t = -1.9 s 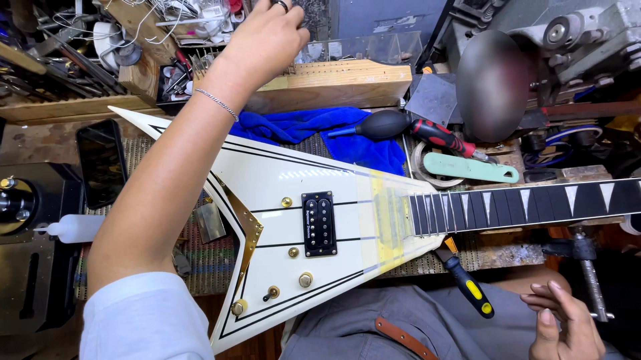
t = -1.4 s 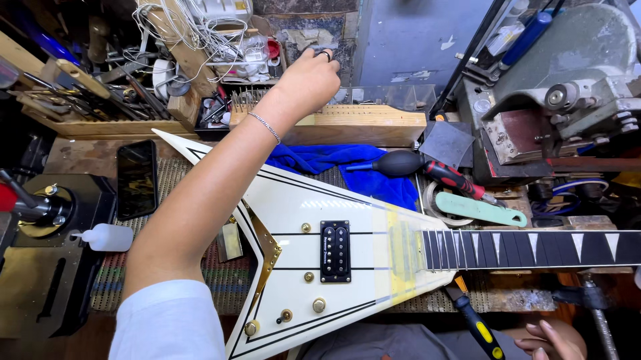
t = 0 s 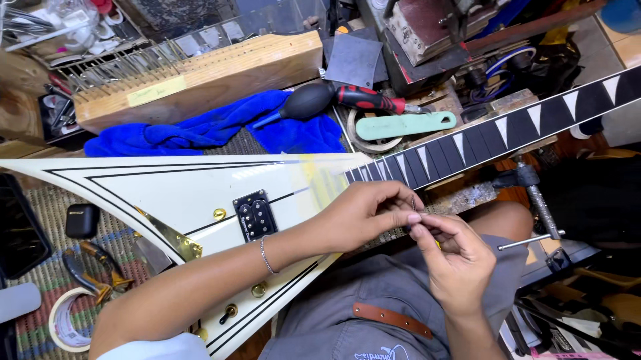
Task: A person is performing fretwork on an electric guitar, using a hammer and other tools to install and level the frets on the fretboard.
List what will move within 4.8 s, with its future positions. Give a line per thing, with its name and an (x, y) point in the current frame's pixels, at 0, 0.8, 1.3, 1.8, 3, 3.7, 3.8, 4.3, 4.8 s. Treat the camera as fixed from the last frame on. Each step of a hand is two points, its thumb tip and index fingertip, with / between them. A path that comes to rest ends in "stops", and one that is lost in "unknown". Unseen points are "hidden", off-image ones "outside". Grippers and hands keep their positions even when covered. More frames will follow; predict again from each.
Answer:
hammer with black and yellow handle: (418, 229) (418, 229) (418, 229) (418, 229) (418, 229) (418, 229) (418, 229) (416, 227) (470, 261)
metal fret wire: (414, 203) (431, 174) (405, 148) (400, 150) (396, 158) (392, 159) (392, 158) (402, 178) (397, 175)
left hand: (414, 214)/(417, 212) (404, 191)/(412, 179) (394, 200)/(406, 172) (395, 201)/(406, 173) (393, 201)/(405, 175) (392, 191)/(401, 168) (393, 193)/(401, 170) (407, 178)/(401, 173) (409, 173)/(388, 167)
right hand: (416, 228)/(421, 220) (430, 219)/(431, 162) (418, 193)/(401, 146) (413, 193)/(398, 149) (422, 197)/(398, 152) (420, 193)/(391, 148) (424, 200)/(397, 146) (422, 246)/(423, 222) (463, 283)/(463, 266)

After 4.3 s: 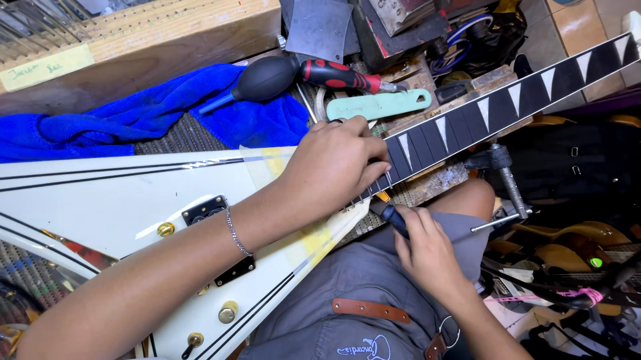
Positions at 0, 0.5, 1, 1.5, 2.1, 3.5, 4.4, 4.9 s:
hammer with black and yellow handle: (391, 215) (447, 251) (436, 219) (443, 206) (397, 170) (426, 212) (442, 245) (439, 247)
metal fret wire: (388, 177) (384, 172) (382, 168) (374, 171) stops
left hand: (387, 170)/(379, 164) (389, 164)/(363, 155) (386, 160)/(376, 150) (368, 174)/(360, 151) (370, 218)/(391, 183) (373, 213)/(369, 139) stops
right hand: (397, 236)/(398, 210) (445, 278)/(442, 257) (447, 270)/(444, 227) (453, 252)/(454, 204) (422, 228)/(416, 175) (439, 260)/(442, 219) (440, 284)/(448, 243) (435, 284)/(443, 251)

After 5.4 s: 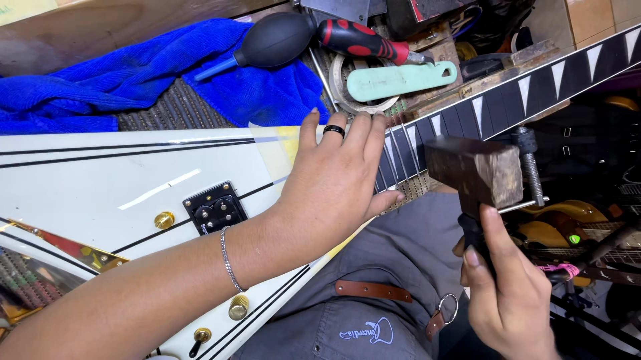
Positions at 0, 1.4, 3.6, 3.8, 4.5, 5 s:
hammer with black and yellow handle: (473, 205) (462, 256) (422, 195) stops
metal fret wire: hidden hidden outside outside (440, 203) (454, 177)
left hand: (402, 199)/(380, 117) (406, 187)/(415, 143) outside unknown
right hand: (475, 257)/(489, 212) (460, 279)/(469, 254) (461, 236)/(462, 215) (461, 242)/(462, 227) (429, 232)/(445, 215) (443, 213)/(458, 143)

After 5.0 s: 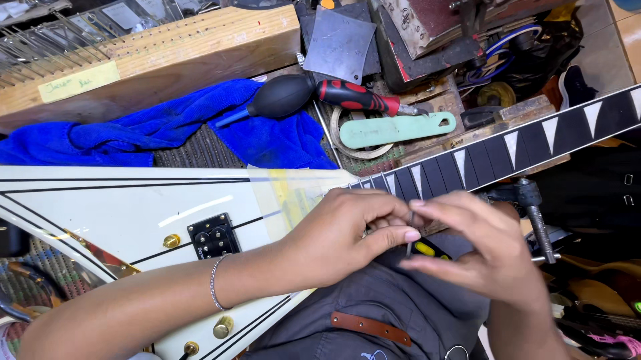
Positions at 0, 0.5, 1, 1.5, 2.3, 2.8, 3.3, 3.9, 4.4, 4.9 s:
hammer with black and yellow handle: (421, 247) (421, 247) (421, 247) (421, 247) (421, 247) (421, 247) (404, 237) (474, 280) (449, 260) (451, 259)
metal fret wire: (411, 234) (405, 178) (401, 181) (401, 182) (392, 189) (391, 199) (388, 201) (384, 202) stops
left hand: (415, 233)/(413, 225) (392, 231)/(410, 195) (391, 232)/(409, 196) (390, 232)/(409, 198) (391, 230)/(406, 199) (390, 226)/(405, 192) (391, 211)/(401, 192) (406, 195)/(394, 174) (402, 185)/(396, 160) (400, 180)/(397, 156)
right hand: (408, 265)/(418, 202) (417, 225)/(406, 168) (415, 225)/(402, 169) (415, 226)/(403, 170) (413, 226)/(401, 172) (412, 234)/(403, 171) (414, 259)/(416, 229) (463, 337)/(481, 291) (443, 332)/(461, 285) (449, 327)/(470, 279)

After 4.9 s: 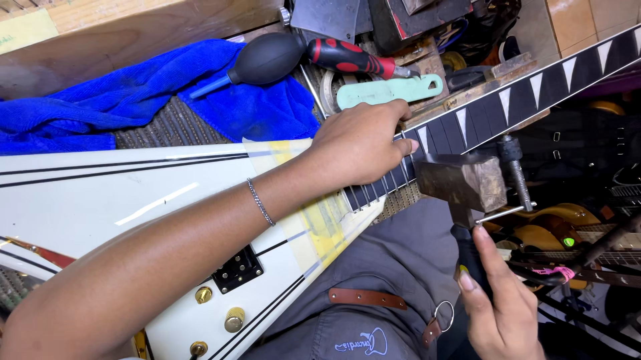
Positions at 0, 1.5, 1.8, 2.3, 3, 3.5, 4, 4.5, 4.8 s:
hammer with black and yellow handle: (463, 215) (452, 173) (477, 187) (470, 200) (478, 233) (457, 229) (463, 181) (446, 185) (466, 216)
left hand: (414, 140)/(404, 117) (401, 212)/(424, 174) (400, 214)/(426, 177) (393, 207)/(412, 152) (390, 217)/(402, 138) (390, 217)/(401, 137) (391, 212)/(425, 176) (390, 211)/(421, 178) (380, 221)/(401, 175)
right hand: (467, 278)/(482, 231) (467, 238)/(475, 186) (477, 250)/(496, 205) (474, 260)/(492, 218) (472, 289)/(496, 253) (462, 290)/(483, 258) (471, 247)/(487, 202) (464, 250)/(477, 207) (471, 275)/(495, 238)

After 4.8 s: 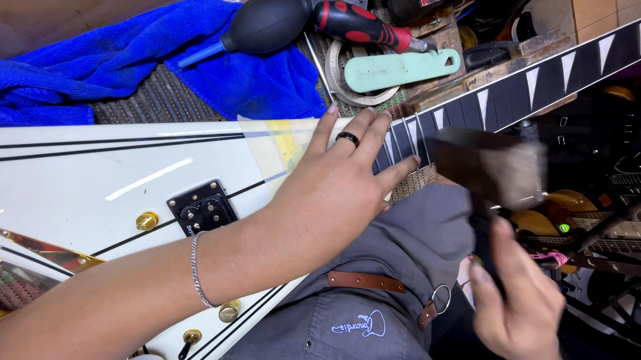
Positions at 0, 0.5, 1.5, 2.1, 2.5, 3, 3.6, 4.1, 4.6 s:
hammer with black and yellow handle: (485, 205) (468, 218) (515, 227) (436, 242) (400, 215) (402, 196) (396, 199) (393, 201) (388, 203)
left hand: (388, 207)/(415, 157) (402, 205)/(421, 119) (404, 206)/(426, 127) (426, 152)/(387, 126) (419, 109)/(383, 136) (430, 103)/(411, 116) (448, 98)/(432, 110) stops
right hand: (483, 267)/(513, 229) (468, 272)/(488, 240) (499, 280)/(536, 247) (468, 285)/(456, 240) (431, 237)/(406, 208) (431, 207)/(396, 183) (446, 203)/(399, 184) (441, 204)/(400, 187) (435, 206)/(398, 191)

